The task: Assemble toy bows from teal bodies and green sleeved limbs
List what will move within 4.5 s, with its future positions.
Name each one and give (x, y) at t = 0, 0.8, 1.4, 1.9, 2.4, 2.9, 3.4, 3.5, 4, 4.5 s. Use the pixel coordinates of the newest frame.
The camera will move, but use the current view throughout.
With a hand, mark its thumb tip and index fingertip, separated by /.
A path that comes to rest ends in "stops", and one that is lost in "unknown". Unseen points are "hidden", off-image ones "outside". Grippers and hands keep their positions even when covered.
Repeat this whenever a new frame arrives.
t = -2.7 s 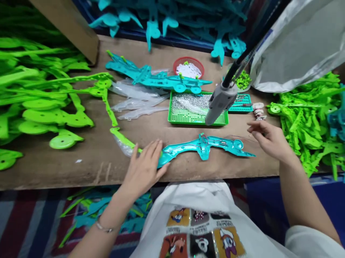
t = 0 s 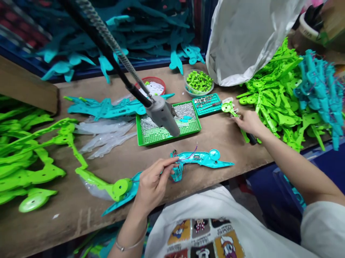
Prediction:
green bow limb: hidden hidden hidden hidden hidden hidden (251, 123) (252, 122) (257, 119) (220, 135)
bunch of green bow limbs: (236, 117) (237, 118) (236, 118) (237, 122) (231, 123) (229, 124) stops
left hand: (171, 167)/(178, 160) (173, 168)/(179, 160) (176, 167)/(181, 160) (174, 167)/(179, 160) (171, 169)/(177, 162) (173, 170)/(178, 162) (174, 169)/(179, 162) (174, 169)/(179, 162) (173, 169)/(178, 162) (183, 170)/(190, 163)
right hand: (236, 115)/(238, 118) (243, 113)/(244, 112) (238, 121)/(238, 117) (265, 114)/(269, 109) (232, 131)/(234, 131) (229, 134)/(231, 132) (259, 126)/(258, 120) (257, 128)/(255, 121) (258, 127)/(261, 119) (216, 137)/(220, 129)

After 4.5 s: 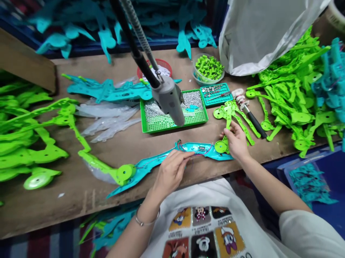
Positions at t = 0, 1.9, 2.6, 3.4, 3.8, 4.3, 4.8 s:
teal bow body: (178, 152) (162, 160) (156, 165) (159, 163) (151, 161) stops
green bow limb: (227, 128) (215, 146) (214, 144) (216, 146) (210, 150) stops
bunch of green bow limbs: (237, 119) hidden (234, 69) stops
left hand: (187, 160)/(195, 154) (170, 161)/(175, 156) (196, 152)/(200, 137) (224, 180)/(214, 155) (215, 186)/(207, 158) (218, 187)/(210, 157) (220, 184)/(210, 151)

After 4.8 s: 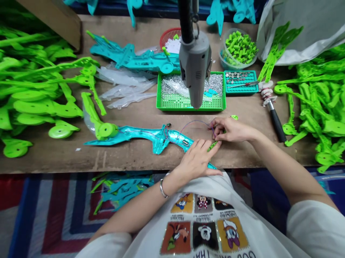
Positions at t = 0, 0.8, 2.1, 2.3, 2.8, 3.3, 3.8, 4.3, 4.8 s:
green bow limb: (217, 142) (220, 139) (219, 141) (219, 140) (220, 140) (222, 138) (223, 136) (226, 132) (225, 134)
left hand: (224, 177)/(220, 142) (222, 177)/(220, 142) (198, 160)/(207, 158) (192, 171)/(199, 173) (215, 159)/(211, 160) (217, 148)/(219, 140) (218, 149)/(220, 144) (218, 150)/(219, 148) (219, 151)/(221, 148)
right hand: (216, 139)/(210, 131) (216, 129)/(215, 121) (220, 134)/(221, 128) (218, 142)/(220, 134) (222, 135)/(224, 131) (222, 139)/(225, 128) (225, 131)/(230, 117) (231, 132)/(231, 128) (233, 130)/(230, 128)

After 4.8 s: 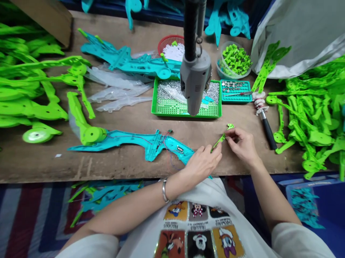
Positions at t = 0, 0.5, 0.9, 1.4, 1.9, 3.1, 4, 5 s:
green bow limb: (220, 140) (220, 141) (220, 138) (220, 138) (220, 138) (215, 145) stops
left hand: (214, 158)/(217, 155) (215, 158)/(218, 154) (215, 156)/(217, 154) (215, 155)/(216, 154) (215, 155)/(216, 155) (209, 164)/(206, 158) (202, 155)/(201, 157) (200, 163)/(200, 163)
right hand: (228, 137)/(225, 135) (228, 136)/(224, 134) (229, 136)/(225, 134) (227, 134)/(225, 133) (227, 138)/(223, 135) (215, 149)/(210, 151) (212, 151)/(212, 152) (210, 153)/(209, 154)

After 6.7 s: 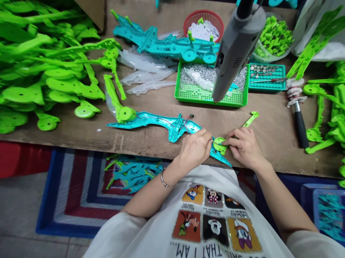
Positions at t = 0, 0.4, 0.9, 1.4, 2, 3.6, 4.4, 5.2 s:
clear plastic sleeve: (201, 80) (201, 80) (201, 80) (201, 80) (201, 80) (201, 80) hidden (246, 139)
left hand: (211, 140)/(210, 143) (210, 140)/(210, 144) (201, 136)/(202, 138) (203, 132)/(204, 130) (204, 133)/(209, 130) (208, 143)/(211, 140) (213, 151)/(211, 142) (223, 157)/(228, 142)
right hand: (231, 142)/(223, 144) (229, 146)/(217, 144) (217, 150)/(210, 143) (215, 150)/(208, 141) (215, 148)/(208, 141) (225, 133)/(219, 131) unknown

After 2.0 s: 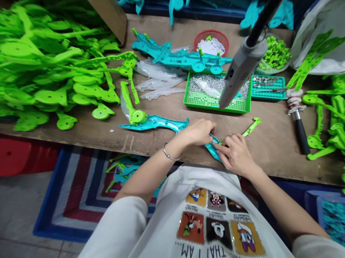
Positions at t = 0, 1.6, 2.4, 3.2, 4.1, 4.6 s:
clear plastic sleeve: (208, 88) (208, 88) hidden (250, 143) (246, 140) (246, 139)
left hand: (209, 137)/(213, 134) (213, 145)/(216, 143) (217, 154)/(216, 145) (227, 160)/(232, 145) (230, 157)/(237, 148) (230, 158)/(237, 148)
right hand: (219, 151)/(213, 144) (230, 137)/(224, 135) unknown

